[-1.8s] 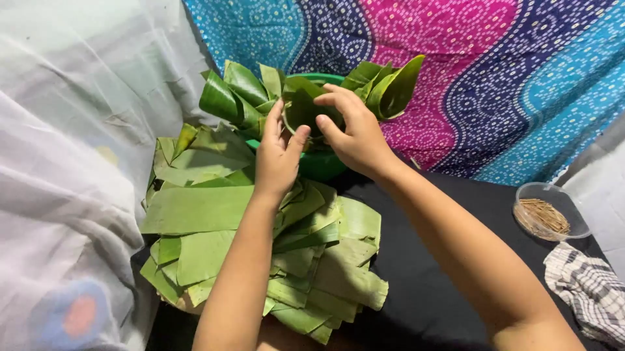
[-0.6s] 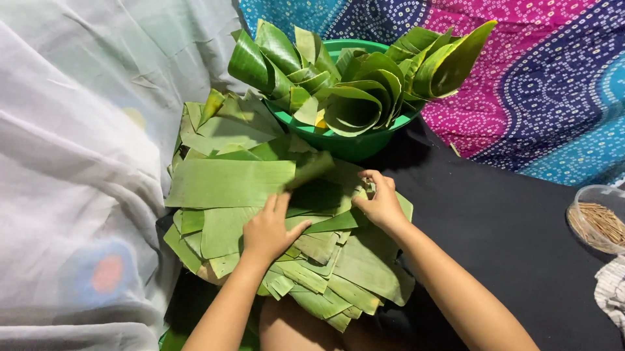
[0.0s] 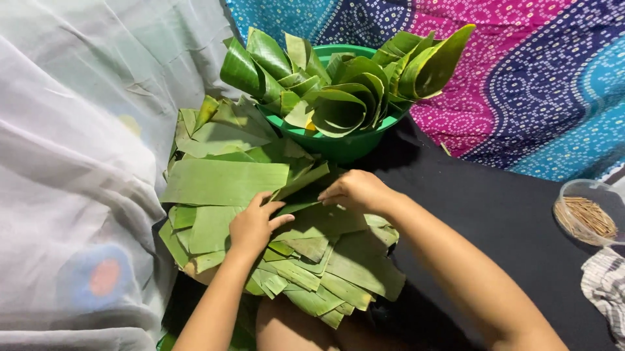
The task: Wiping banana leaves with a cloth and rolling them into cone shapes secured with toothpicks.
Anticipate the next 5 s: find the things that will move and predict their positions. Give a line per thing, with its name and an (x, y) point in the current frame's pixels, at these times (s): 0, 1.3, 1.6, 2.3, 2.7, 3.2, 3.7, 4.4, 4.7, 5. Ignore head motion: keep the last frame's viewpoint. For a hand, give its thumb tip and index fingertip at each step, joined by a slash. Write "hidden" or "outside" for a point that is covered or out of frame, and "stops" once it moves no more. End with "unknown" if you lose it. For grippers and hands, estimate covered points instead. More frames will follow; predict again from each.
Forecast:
checkered cloth: (605, 286) (605, 286) outside (518, 254) outside outside outside (556, 269) (482, 255) (535, 271)
green banana leaf piece: (320, 220) (484, 266) (480, 272) (493, 272) (474, 267) (477, 265) (485, 257) (450, 260) (488, 259) (446, 259)
left hand: (291, 218)/(283, 208) (422, 260)/(418, 235) (418, 272)/(413, 237) (409, 281)/(399, 254) (416, 279)/(414, 246) (424, 274)/(429, 272) (408, 225)/(400, 213) (407, 268)/(404, 229) (395, 265)/(401, 237) (406, 272)/(402, 231)
right hand: (329, 201)/(324, 201) (566, 257)/(569, 241) outside (433, 271)/(424, 245) (573, 300)/(569, 275) (557, 320)/(531, 282) (577, 261)/(577, 252) (524, 253)/(534, 237) (422, 255)/(420, 228) (495, 268)/(487, 239)

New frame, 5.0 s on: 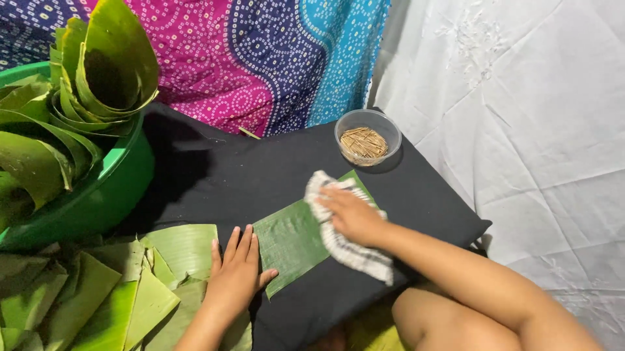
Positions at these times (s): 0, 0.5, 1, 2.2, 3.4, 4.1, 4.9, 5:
checkered cloth: (347, 226) (438, 213) (427, 205) stops
green banana leaf piece: (301, 237) (320, 228) (311, 230) (283, 222) (289, 228) (287, 248) (294, 226) (296, 222)
left hand: (276, 273)/(251, 238) (277, 266)/(267, 241) (280, 270)/(264, 228) (249, 246)/(242, 218) (236, 245)/(235, 206) (290, 298)/(296, 266) (266, 249)/(266, 220) (281, 257)/(274, 221)
right hand: (337, 220)/(319, 199) (402, 199)/(394, 183) (351, 200)/(344, 172) (319, 234)/(321, 240) (317, 234)/(316, 231) (313, 271)/(308, 269) (301, 243)/(296, 232) (299, 242)/(296, 234)

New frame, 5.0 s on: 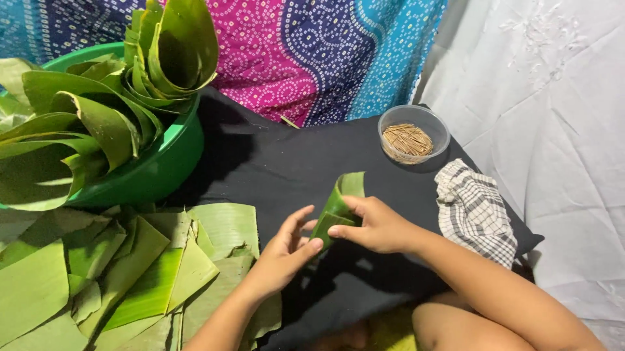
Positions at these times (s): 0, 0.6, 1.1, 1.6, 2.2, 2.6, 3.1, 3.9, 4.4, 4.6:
green banana leaf piece: (335, 213) (389, 186) (359, 151) (360, 150) (363, 151) (364, 149) (366, 145) (373, 146) stops
wooden toothpick: hidden hidden hidden hidden hidden (383, 153) (382, 155) (383, 162) stops
left hand: (318, 245)/(313, 209) (362, 191)/(377, 212) (346, 157)/(369, 169) (350, 158)/(368, 162) (352, 159)/(370, 161) (353, 158)/(372, 160) (357, 161)/(374, 161) (364, 166)/(377, 161) stops
right hand: (336, 233)/(335, 225) (388, 194)/(391, 195) (394, 159)/(392, 156) (390, 160)/(388, 159) (401, 139)/(393, 141) (385, 156)/(383, 147) (384, 156)/(385, 150) (387, 163)/(388, 159) (391, 166)/(392, 161) (386, 170)/(387, 164)

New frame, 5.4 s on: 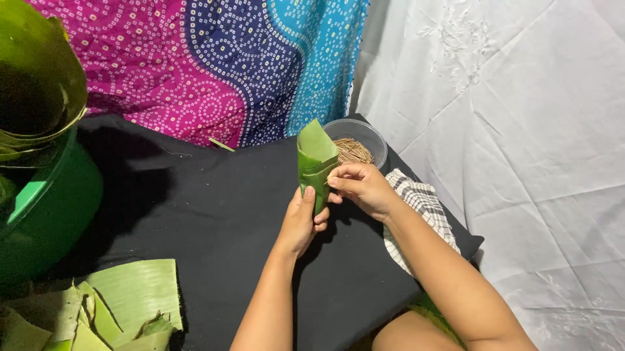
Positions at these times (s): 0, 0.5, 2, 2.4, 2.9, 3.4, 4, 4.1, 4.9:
green banana leaf piece: (316, 164) (317, 166) (323, 169) (333, 158) (324, 167) (310, 173) (99, 209) outside outside
left hand: (309, 184)/(323, 181) (310, 188)/(322, 180) (295, 181)/(322, 213) (331, 203)/(304, 174) (296, 181)/(324, 204) (266, 193)/(263, 184) (126, 240)/(136, 205) outside/(25, 245) outside
right hand: (329, 182)/(328, 181) (326, 188)/(324, 184) (323, 194)/(327, 159) (317, 175)/(338, 150) (335, 174)/(348, 136) (328, 185)/(341, 185) (155, 187)/(122, 182) (24, 207)/outside outside

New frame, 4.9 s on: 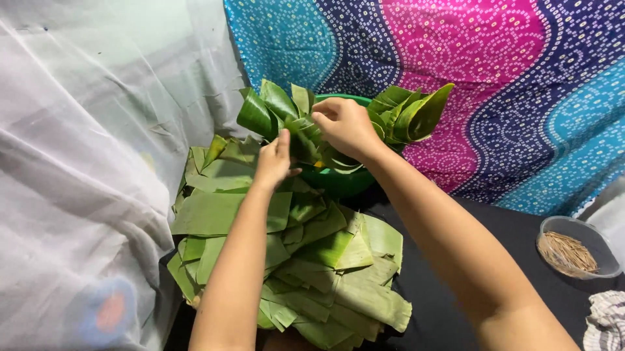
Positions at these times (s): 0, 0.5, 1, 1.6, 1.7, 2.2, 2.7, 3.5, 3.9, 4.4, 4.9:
long glossy banana leaf piece: hidden hidden hidden hidden hidden hidden hidden hidden (306, 235) (313, 237) (378, 247)
curled olive banana leaf piece: (317, 226) (317, 226) (317, 226) (317, 226) (316, 220) (280, 194) (300, 201) (276, 200) (270, 189) (285, 196) (292, 203)
bright lime banana leaf piece: (322, 249) (322, 249) (322, 249) (322, 249) (322, 249) (322, 249) (300, 223) (293, 220) (302, 214) hidden hidden
left hand: (285, 130)/(293, 141) (283, 153)/(283, 159) (311, 164)/(304, 172) (293, 229)/(291, 215) (288, 249)/(281, 220) (244, 236)/(256, 220) (268, 244)/(274, 229) (259, 234)/(251, 229) (259, 239)/(270, 226) (287, 255)/(279, 228) (273, 222)/(311, 224)
right hand: (317, 118)/(315, 111) (382, 155)/(386, 165) (399, 151)/(403, 148) (363, 203)/(362, 195) (349, 218)/(346, 206) (329, 260)/(320, 221) (329, 219)/(318, 212) (324, 187)/(319, 181) (338, 233)/(329, 205) (343, 235)/(338, 238) (487, 234)/(485, 227)

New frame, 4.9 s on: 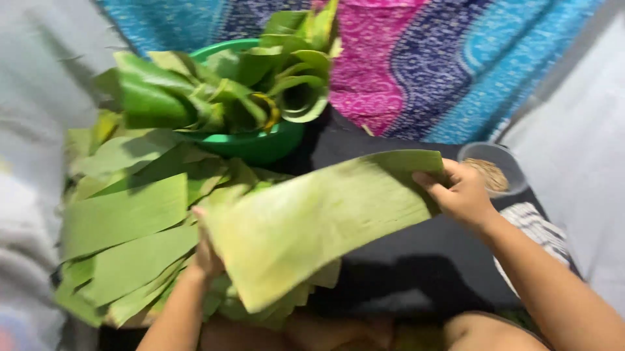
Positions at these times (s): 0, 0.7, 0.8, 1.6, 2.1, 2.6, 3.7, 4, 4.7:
checkered cloth: (532, 234) (519, 257) (521, 262) (352, 226) (465, 237) (508, 238) (387, 218) (348, 217) (498, 248)
long glossy banana leaf piece: (317, 216) (396, 235) (394, 236) (400, 236) (381, 238) (389, 216) (383, 221) (401, 221) (381, 223)
curled olive banana leaf piece: (209, 189) (224, 197) stops
left hand: (194, 215)/(243, 206) (336, 240)/(335, 217) (327, 248)/(330, 216) (316, 259)/(319, 220) (318, 268)/(317, 218) (329, 209)/(341, 205) (324, 244)/(322, 208) (325, 244)/(315, 217) (312, 247)/(320, 225)
right hand: (419, 180)/(416, 172) (503, 252)/(519, 229) (517, 256)/(516, 231) (345, 239)/(336, 212) (472, 242)/(459, 219) (451, 268)/(436, 233) (388, 199)/(382, 181) (331, 228)/(325, 199) (491, 249)/(479, 214)

